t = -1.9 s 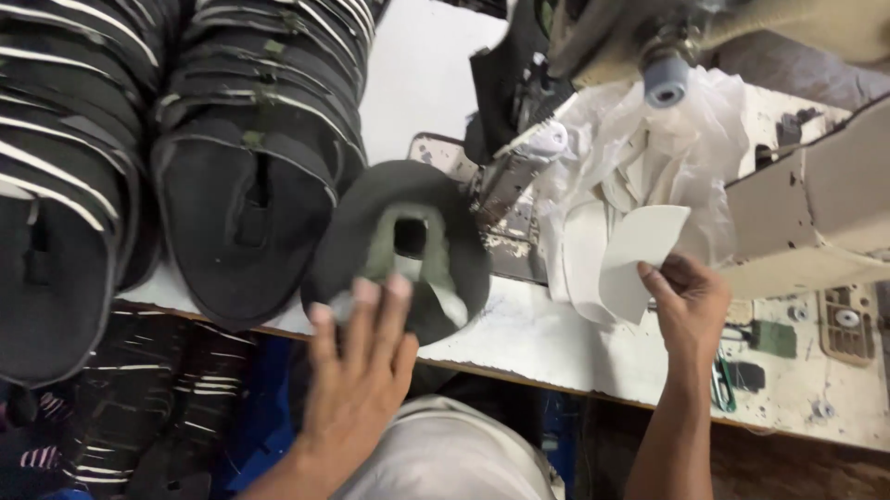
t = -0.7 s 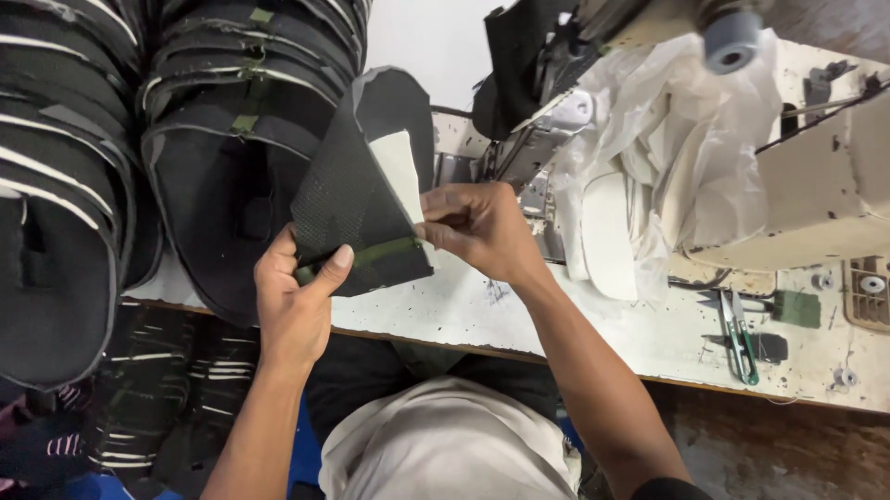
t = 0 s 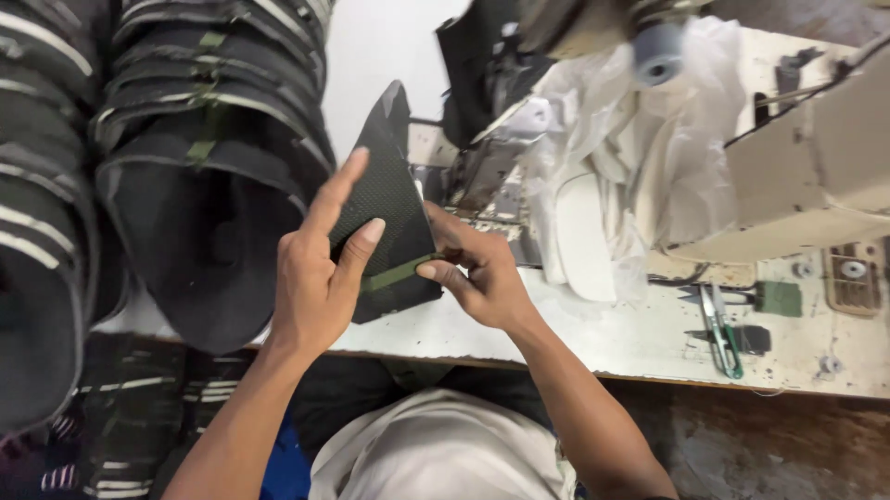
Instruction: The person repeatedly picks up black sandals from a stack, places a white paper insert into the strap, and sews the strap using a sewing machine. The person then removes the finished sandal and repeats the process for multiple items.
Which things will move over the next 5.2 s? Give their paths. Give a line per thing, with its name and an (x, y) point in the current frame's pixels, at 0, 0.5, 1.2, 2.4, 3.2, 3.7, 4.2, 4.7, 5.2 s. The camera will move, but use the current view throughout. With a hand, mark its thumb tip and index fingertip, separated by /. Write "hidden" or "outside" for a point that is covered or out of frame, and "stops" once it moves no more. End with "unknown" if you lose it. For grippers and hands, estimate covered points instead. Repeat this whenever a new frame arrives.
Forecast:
black sandal upper with green strap: (387, 222) (469, 196) (433, 116) (461, 64) (436, 106) stops
black sandal upper with green strap: (195, 243) (195, 243) (195, 243) (195, 243) (219, 275) (236, 265) (375, 274) (324, 248) (322, 244)
white paper insert: hidden hidden hidden hidden (571, 242) (571, 242) (578, 241) (610, 263) (351, 231)
left hand: (379, 221)/(346, 152) (470, 166)/(459, 113) (425, 164)/(415, 90) (457, 50)/outside (142, 188)/(138, 165) (206, 375)/(206, 351) (380, 383)/(377, 363) (316, 302)/(305, 294) (315, 299)/(310, 277)
right hand: (423, 265)/(424, 202) (506, 242)/(502, 173) (472, 176)/(514, 158) (592, 15)/(602, 3) (560, 297)/(594, 259) (553, 290)/(598, 239) (555, 284)/(604, 252) (609, 270)/(606, 274) (384, 281)/(382, 269)

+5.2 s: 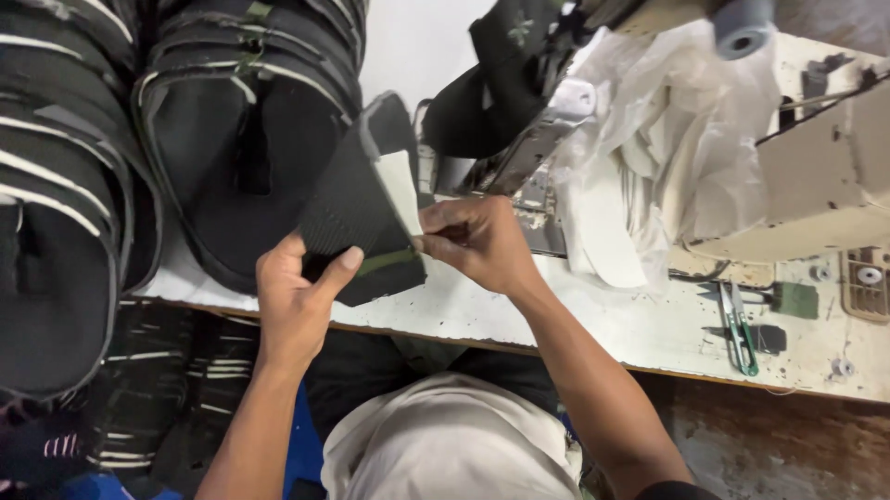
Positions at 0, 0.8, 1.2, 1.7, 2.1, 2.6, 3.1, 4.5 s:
black sandal upper with green strap: (359, 208) (451, 190) (514, 170) (477, 104) (493, 73) outside outside (507, 76)
black sandal upper with green strap: (236, 181) (236, 181) (236, 181) (236, 181) (236, 181) (236, 181) (236, 181) (272, 203)
left hand: (361, 253)/(354, 233) (445, 169)/(435, 110) (508, 131)/(499, 80) (463, 177)/(467, 100) (495, 116)/(488, 51) (505, 62)/outside (528, 27)/outside (208, 90)/(212, 101)
right hand: (421, 241)/(419, 231) (478, 230)/(473, 170) (537, 216)/(533, 158) (511, 166)/(549, 153) (527, 152)/(566, 141) (590, 69)/(597, 54) outside (581, 269)/(626, 228)

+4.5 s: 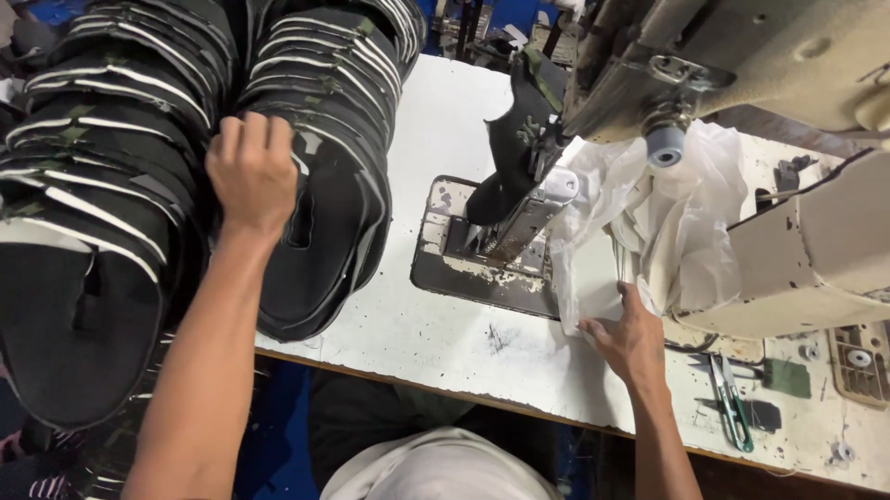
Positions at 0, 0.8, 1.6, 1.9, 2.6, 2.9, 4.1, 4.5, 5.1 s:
black sandal upper with green strap: (521, 139) (521, 139) (521, 139) (521, 139) (521, 139) (521, 139) hidden hidden (523, 54)
black sandal upper with green strap: (306, 236) (291, 270) (435, 307) (378, 240) (385, 249) (408, 264) (485, 184) (500, 150) (518, 119)
white paper insert: (598, 278) (598, 278) (621, 294) (588, 300) (407, 225) (438, 243) hidden hidden hidden
left hand: (274, 139)/(276, 148) (259, 177)/(255, 169) (459, 396)/(470, 372) (381, 299)/(354, 276) (383, 274)/(373, 263) (404, 260)/(364, 221) (485, 232)/(492, 182) (504, 177)/(505, 132) (523, 153)/(532, 102)
right hand: (578, 325)/(621, 291) (584, 325)/(629, 287) (626, 315)/(631, 300) (588, 322)/(595, 300) (433, 289)/(422, 271) (438, 307)/(446, 270) (518, 221)/(553, 210) (528, 216)/(562, 208) (547, 96)/(548, 75)

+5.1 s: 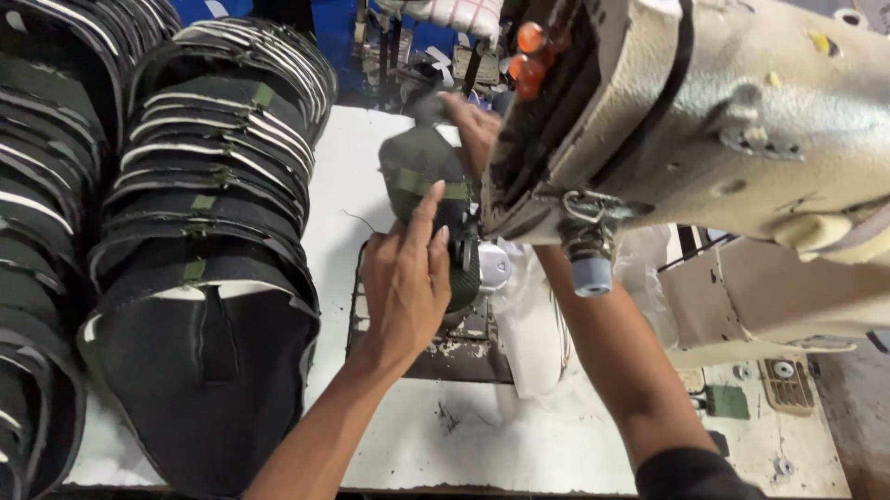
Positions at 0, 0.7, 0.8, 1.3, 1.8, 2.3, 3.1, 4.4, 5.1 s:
black sandal upper with green strap: (428, 201) (439, 228) stops
black sandal upper with green strap: (202, 382) (202, 382) (202, 382) (210, 423) (384, 402) (244, 396) (323, 326) (342, 333) (309, 346)
white paper insert: hidden hidden hidden hidden hidden hidden (583, 341) (574, 321) (378, 311)
left hand: (440, 235)/(439, 184) (332, 310)/(271, 270) (211, 330)/(142, 302) (88, 419)/(95, 376) outside (337, 481)/(307, 447) (327, 420)/(295, 390) (347, 418)/(312, 382) (298, 406)/(292, 378)
right hand: (461, 146)/(458, 123) (551, 237)/(553, 229) (549, 314)/(557, 296) (515, 373)/(554, 328) (521, 364)/(533, 325) (529, 368)/(547, 301) (606, 303)/(589, 296) (576, 359)/(606, 327) (406, 347)/(407, 328)

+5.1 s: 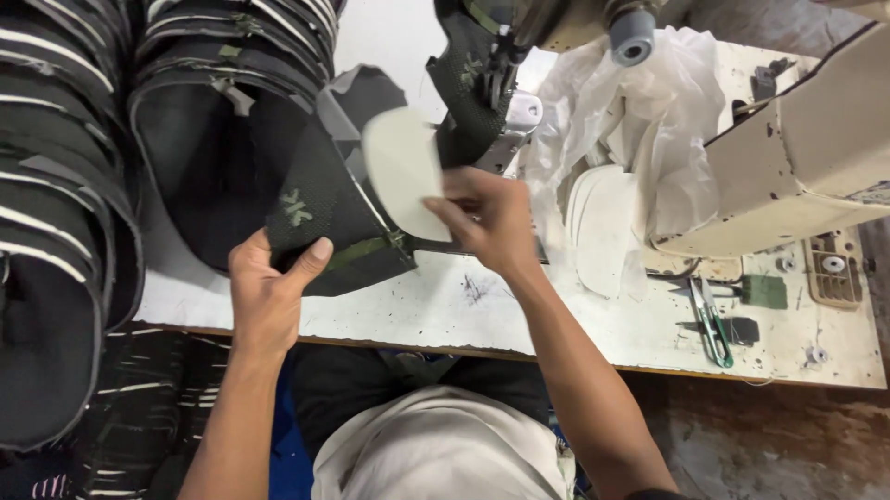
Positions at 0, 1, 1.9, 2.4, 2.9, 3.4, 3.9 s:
black sandal upper with green strap: (470, 83) (470, 83) (470, 83) hidden hidden hidden outside
black sandal upper with green strap: (338, 194) (413, 174) (499, 154) (479, 106) (461, 67) (458, 33) (449, 23)
left hand: (327, 241)/(323, 219) (401, 170)/(383, 113) (492, 158)/(471, 117) (434, 134)/(407, 41) (453, 120)/(446, 73) (454, 74)/(442, 24) (452, 69)/(444, 15)
right hand: (430, 208)/(432, 193) (447, 239)/(443, 173) (537, 233)/(525, 166) (484, 193)/(518, 158) (490, 167)/(529, 150) (524, 161)/(551, 145) (482, 2)/outside

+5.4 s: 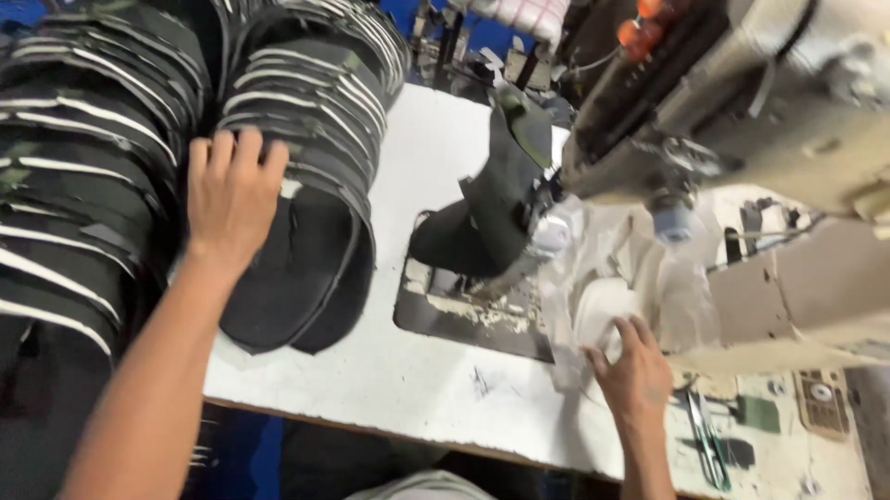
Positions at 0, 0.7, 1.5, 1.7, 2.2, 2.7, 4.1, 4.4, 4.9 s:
black sandal upper with green strap: (278, 257) (273, 191) (445, 318) (371, 372) (363, 273) (360, 281) (472, 256) (466, 251) (478, 211)
white paper insert: (605, 308) (605, 308) (598, 313) (616, 345) (507, 329) (394, 265) hidden hidden hidden
left hand: (273, 170)/(270, 162) (214, 274)/(211, 255) (463, 421)/(460, 384) (360, 401)/(338, 366) (353, 329)/(347, 304) (368, 319)/(360, 296) (493, 212)/(490, 165) (462, 297)/(471, 246) (493, 238)/(489, 189)
right hand: (586, 348)/(621, 321) (588, 343)/(632, 300) (611, 329)/(629, 307) (625, 347)/(634, 330) (522, 346)/(525, 324) (414, 316)/(403, 298) (512, 298)/(532, 265) (516, 275)/(545, 262) (515, 268)/(545, 261)

